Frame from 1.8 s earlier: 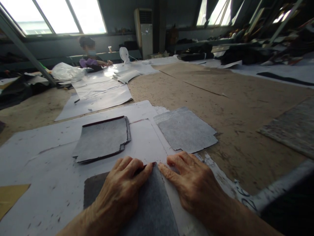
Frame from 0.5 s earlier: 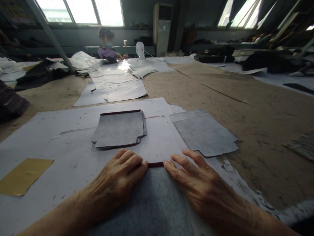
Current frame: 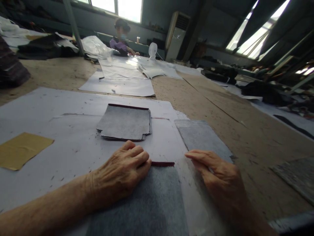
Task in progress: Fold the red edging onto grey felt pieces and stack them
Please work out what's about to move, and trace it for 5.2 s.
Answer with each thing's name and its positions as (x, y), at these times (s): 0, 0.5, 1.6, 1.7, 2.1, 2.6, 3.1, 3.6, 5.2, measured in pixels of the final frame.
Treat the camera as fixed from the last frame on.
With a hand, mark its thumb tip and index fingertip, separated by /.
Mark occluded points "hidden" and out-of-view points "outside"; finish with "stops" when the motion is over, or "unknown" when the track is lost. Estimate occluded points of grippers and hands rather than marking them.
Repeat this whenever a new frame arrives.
grey felt piece with red edging: (142, 205) (136, 203) (132, 193) (131, 193) (129, 191) (123, 189) (126, 189) (126, 189) (130, 187)
left hand: (145, 165)/(152, 166) (128, 159)/(143, 162) (109, 162)/(127, 162) (107, 161)/(126, 162) (108, 166)/(125, 162) (100, 162)/(115, 161) (99, 172)/(111, 174) (99, 175)/(112, 176) (126, 164)/(131, 160)
right hand: (195, 159)/(182, 157) (166, 171)/(153, 167) (147, 168)/(136, 162) (146, 167)/(134, 160) (140, 167)/(127, 159) (134, 165)/(125, 161) (137, 166)/(121, 156) (137, 166)/(119, 157) (139, 159)/(136, 166)

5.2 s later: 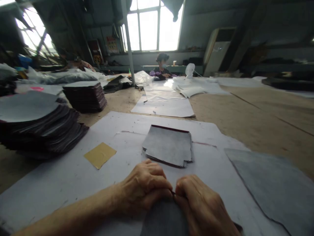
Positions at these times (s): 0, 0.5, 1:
grey felt piece with red edging: (174, 223) (171, 207) (169, 194)
left hand: (169, 193)/(173, 190) (169, 198)/(161, 192) (154, 168)/(149, 173)

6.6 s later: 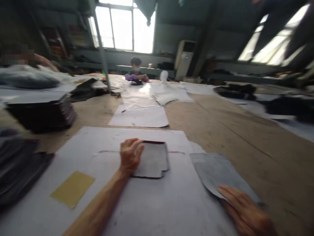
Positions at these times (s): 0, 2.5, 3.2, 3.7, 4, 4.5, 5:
grey felt piece with red edging: (221, 176) outside outside outside outside outside outside
left hand: (144, 146)/(142, 140) (181, 219)/(181, 202) (171, 206)/(178, 209) (166, 211)/(180, 215) (167, 211)/(180, 214) stops

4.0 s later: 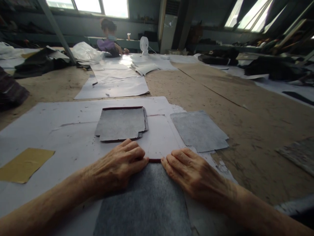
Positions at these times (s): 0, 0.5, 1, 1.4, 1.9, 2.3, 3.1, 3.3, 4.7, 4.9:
grey felt piece with red edging: (143, 200) (146, 193) (146, 190) (147, 192) (144, 199) (133, 200) (128, 198) (126, 197) (119, 189) (119, 188)
left hand: (136, 163)/(151, 163) (137, 161)/(151, 163) (137, 162)/(152, 163) (137, 161)/(152, 163) (138, 163)/(149, 166) (129, 157)/(142, 152) (123, 165)/(132, 163) (119, 163)/(132, 162) (97, 168)/(112, 168) (95, 174)/(109, 172)
right hand: (173, 170)/(163, 165) (182, 165)/(170, 164) (183, 161)/(176, 162) (187, 164)/(173, 163) (174, 157)/(163, 158) (156, 166)/(148, 165) (151, 154)/(143, 152) (137, 166)/(131, 165) (126, 164)/(118, 167) (125, 164)/(119, 169)

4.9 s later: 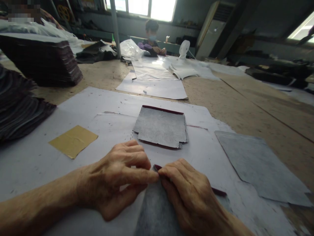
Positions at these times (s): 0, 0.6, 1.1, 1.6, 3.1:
grey felt piece with red edging: (166, 211) (170, 209) (171, 212) (171, 212) (170, 216)
left hand: (139, 181)/(155, 185) (139, 187)/(143, 194) (139, 186)/(139, 194) (148, 176)/(152, 181) (146, 150)/(155, 147)
right hand: (170, 180)/(161, 182) (172, 170)/(162, 170) (168, 172)/(161, 174) (175, 174)/(166, 174) (174, 177)/(171, 172)

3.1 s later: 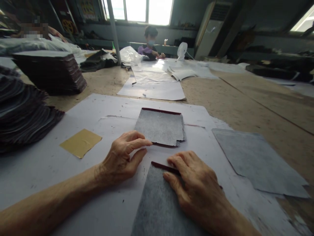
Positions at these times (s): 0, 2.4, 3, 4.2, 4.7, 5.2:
grey felt piece with red edging: (169, 208) (159, 129) stops
grey felt piece with notched corners: (255, 161) (255, 161) (255, 161) (263, 153) (255, 153) (259, 153)
left hand: (145, 148)/(153, 145) (142, 115)/(146, 106) (241, 185)/(254, 189) (248, 173)/(251, 176) (245, 172)/(254, 171) (235, 167)/(242, 166)
right hand: (171, 171)/(169, 167) (257, 189)/(254, 177) (258, 185)/(256, 184) (257, 175)/(257, 176) (270, 178)/(253, 174) (257, 176)/(249, 176)

